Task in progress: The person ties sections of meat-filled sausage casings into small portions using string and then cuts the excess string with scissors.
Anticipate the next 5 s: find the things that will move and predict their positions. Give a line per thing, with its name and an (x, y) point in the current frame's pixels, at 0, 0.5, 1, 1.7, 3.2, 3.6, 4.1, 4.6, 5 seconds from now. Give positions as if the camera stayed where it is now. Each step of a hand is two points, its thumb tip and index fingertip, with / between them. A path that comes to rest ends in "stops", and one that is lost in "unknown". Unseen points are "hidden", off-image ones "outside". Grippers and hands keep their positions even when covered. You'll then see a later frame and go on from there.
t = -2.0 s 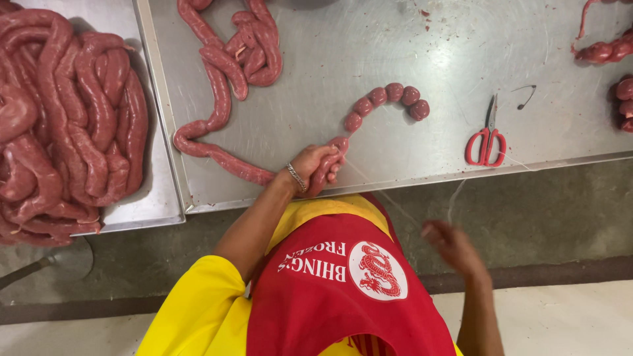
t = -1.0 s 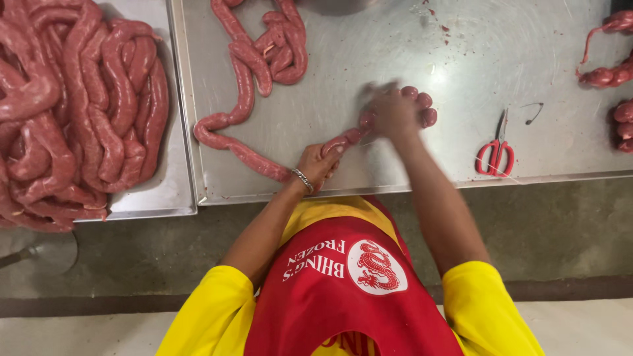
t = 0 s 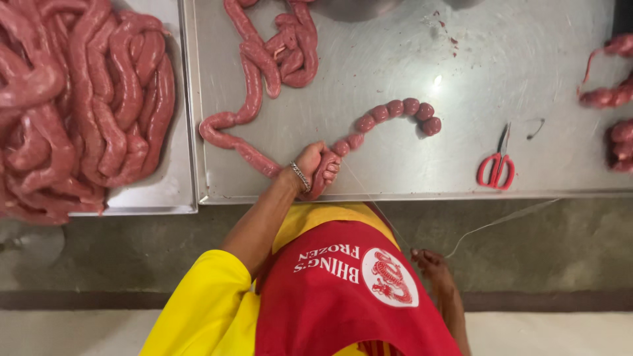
chain of tied sausage links: (380, 114) (369, 110) (360, 107) (357, 115) (395, 115) (387, 121) (386, 108) (376, 118) (387, 118)
thin white string: (391, 223) (378, 200) (362, 172) (352, 187) (538, 209) (382, 208) (375, 199) (367, 189) (361, 182)
left hand: (332, 146)/(338, 159) (332, 157)/(330, 160) (333, 148)/(330, 169) (317, 148)/(321, 162) (340, 146)/(341, 162) (328, 150)/(330, 161) (328, 164)/(327, 170) (327, 150)/(328, 170) (326, 151)/(328, 160)
right hand: (414, 249)/(413, 260) (432, 156)/(457, 120) (375, 189)/(372, 168) (415, 247)/(416, 258) (553, 216)/(539, 212) (431, 250)/(430, 254) (465, 142)/(476, 116) (388, 187)/(381, 166) (442, 247)/(437, 245)

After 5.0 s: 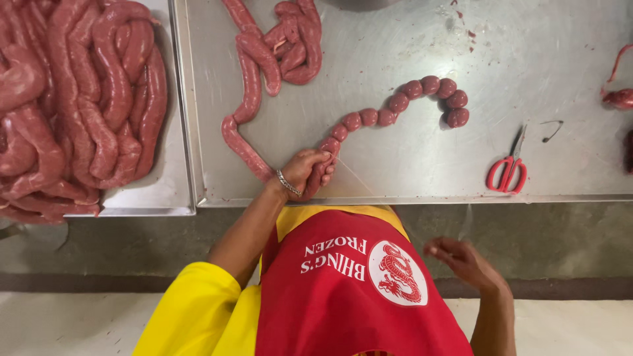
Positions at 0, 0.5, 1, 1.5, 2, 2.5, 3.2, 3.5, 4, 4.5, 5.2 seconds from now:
chain of tied sausage links: (387, 117) (371, 99) (335, 107) (362, 89) (366, 89) (361, 102) (355, 104) (353, 100) (372, 116) (376, 115) (368, 109)
untied length of filled sausage casing: (232, 135) (227, 134) (238, 131) (237, 123) (232, 129) (243, 136) (240, 136) (242, 134) (247, 130) (250, 130) (251, 137)
thin white string: (361, 182) (424, 199) (494, 168) (515, 197) (392, 202) (395, 214) (424, 203) (440, 197) (473, 184) (362, 198) hidden
left hand: (324, 152)/(327, 161) (326, 174)/(306, 147) (301, 156)/(303, 165) (305, 148)/(309, 167) (307, 146)/(311, 162) (299, 161)/(300, 168) (294, 157)/(300, 167) (292, 156)/(299, 165) (301, 154)/(306, 161) (298, 153)/(300, 163) (311, 167)/(317, 176)
right hand: (444, 246)/(439, 244) (474, 222)/(467, 215) (348, 112)/(348, 101) (507, 201)/(500, 191) (448, 234)/(445, 242) (443, 240)/(446, 252) (420, 123)/(447, 92) (417, 78)/(422, 40) (352, 185)/(343, 162) (433, 258)/(427, 259) (439, 134)/(461, 100)

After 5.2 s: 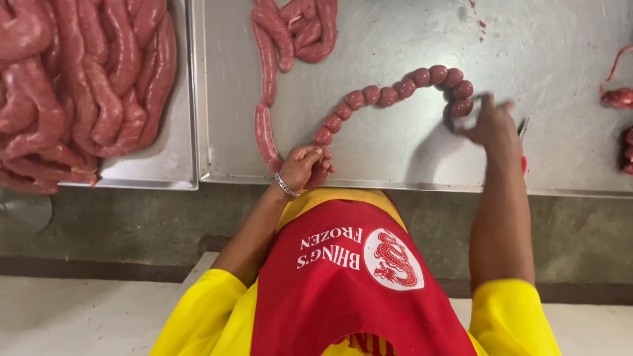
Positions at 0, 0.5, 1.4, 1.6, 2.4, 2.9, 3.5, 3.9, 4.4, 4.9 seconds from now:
chain of tied sausage links: (388, 96) (377, 91) (407, 86) (397, 87) (367, 76) (376, 67) (402, 87) (387, 81) (372, 84) (362, 86)
untied length of filled sausage casing: (263, 111) (267, 108) (273, 98) (267, 105) (262, 104) (263, 105) (287, 101) (274, 104) (265, 109) (259, 108)
red-handled scissors: (523, 148) (523, 148) (523, 148) (523, 148) (523, 148) (523, 148) (523, 148) (512, 170) (472, 172) (318, 186)
thin white string: hidden hidden (410, 192) (458, 196) (436, 202) (422, 205) (379, 193) (364, 177) hidden hidden
left hand: (322, 149)/(326, 159) (321, 136)/(326, 147) (320, 129)/(323, 141) (323, 138)/(325, 150) (318, 131)/(334, 141) (321, 137)/(328, 133) (320, 145)/(331, 140) (316, 159)/(321, 159) (300, 151)/(306, 150) (294, 155)/(303, 150)
right hand: (450, 131)/(475, 99) (367, 146)/(376, 101) (470, 243)/(464, 248) (498, 206)/(495, 196) (362, 170)/(340, 136) (474, 243)/(469, 236) (478, 238)/(472, 252) (490, 181)/(505, 184) (471, 176)/(478, 175) (342, 197)/(340, 194)

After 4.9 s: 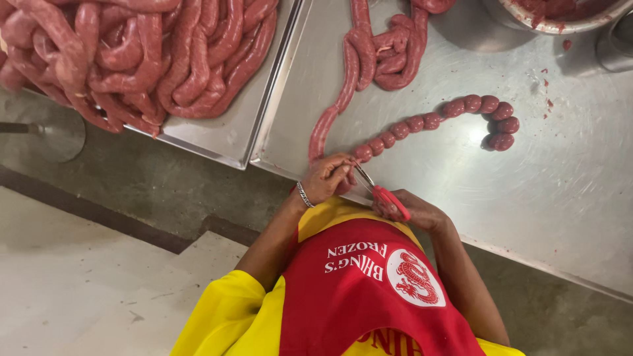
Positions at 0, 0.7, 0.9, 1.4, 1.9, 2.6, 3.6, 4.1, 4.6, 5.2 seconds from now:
chain of tied sausage links: (431, 121) (450, 125) (450, 125) (465, 127) (630, 210) hidden hidden hidden hidden hidden
untied length of filled sausage casing: (330, 115) (345, 125) (354, 120) (364, 110) (362, 104) (370, 106) (355, 113) (347, 122) (353, 121) (350, 115)
red-handled scissors: (380, 194) (478, 210) (491, 217) (490, 211) stops
thin white string: hidden (373, 201) (385, 206) (373, 194) (360, 181) (369, 191) (424, 250) (418, 206) (392, 207) (395, 226)
left hand: (349, 165)/(357, 163) (366, 176)/(370, 182) (380, 186)/(380, 192) (367, 167)/(372, 171) (380, 156)/(386, 159) (398, 167)/(401, 171) (386, 162)/(387, 169) (409, 211)/(411, 192) (397, 201)/(408, 162) (392, 186)/(394, 193)
right hand: (388, 214)/(381, 213) (457, 219)/(453, 228) (474, 228)/(490, 233) (446, 130)/(447, 121) (598, 200)/(594, 193) (586, 222)/(597, 202) (468, 293)/(461, 296) (440, 197)/(435, 191) (406, 203)/(400, 206) (428, 273)/(421, 265)

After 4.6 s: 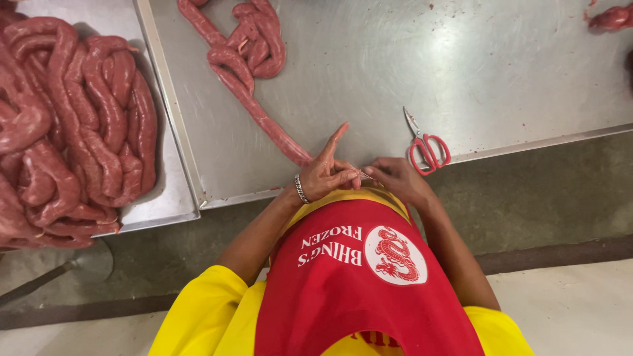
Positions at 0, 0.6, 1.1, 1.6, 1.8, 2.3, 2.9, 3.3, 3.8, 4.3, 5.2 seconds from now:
untied length of filled sausage casing: (272, 130) (269, 124) (286, 136) (271, 163) (290, 180) (330, 138) (350, 139) (336, 152) (348, 153) (342, 147) (339, 139)
red-handled scissors: (423, 143) (423, 143) (423, 143) (457, 114) (453, 111) stops
thin white string: (364, 176) (377, 191) (441, 190) hidden hidden hidden hidden (401, 144) stops
left hand: (352, 174)/(346, 132) (347, 161)/(353, 165) (333, 179)/(344, 142) (303, 177)/(288, 159) (319, 188)/(305, 175) (321, 163)/(306, 134) (334, 153)/(327, 155) (334, 164)/(327, 137) (357, 161)/(337, 150) (353, 156)/(330, 136) (341, 148)/(330, 145)
right hand: (370, 167)/(370, 171) (422, 221)/(418, 214) (491, 200)/(496, 202) (447, 134)/(454, 117) (357, 173)/(351, 146) (414, 121)/(409, 117) (417, 117)/(408, 94) (501, 24)/(504, 8) outside unknown

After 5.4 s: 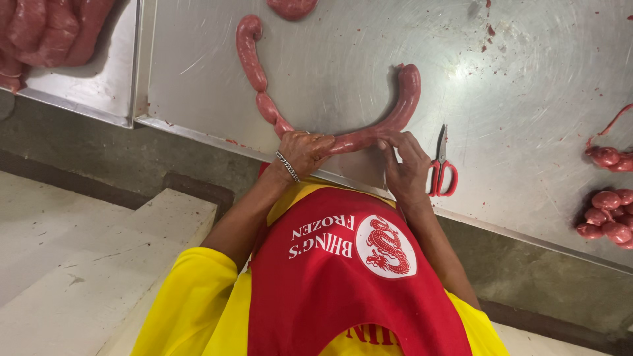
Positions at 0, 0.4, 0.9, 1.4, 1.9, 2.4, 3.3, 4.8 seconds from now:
untied length of filled sausage casing: (338, 144) (339, 145) (339, 142) (338, 142) (337, 142) (336, 148) (315, 144) (253, 146)
metal safety pin: (382, 139) (384, 137) (397, 133) (398, 131) (424, 127) hidden hidden (613, 89)
left hand: (332, 154)/(328, 143) (331, 153)/(327, 145) (332, 151)/(327, 144) (332, 151)/(328, 142) (335, 151)/(326, 143) (343, 156)/(332, 145) (289, 128)/(261, 108) (204, 112)/(203, 99)
right hand: (380, 141)/(381, 135) (382, 136)/(383, 132) (395, 133)/(399, 129) (399, 132)/(400, 128) (429, 127)/(426, 126) (612, 101)/(602, 96) (318, 116)/(298, 88) (286, 131)/(281, 111)

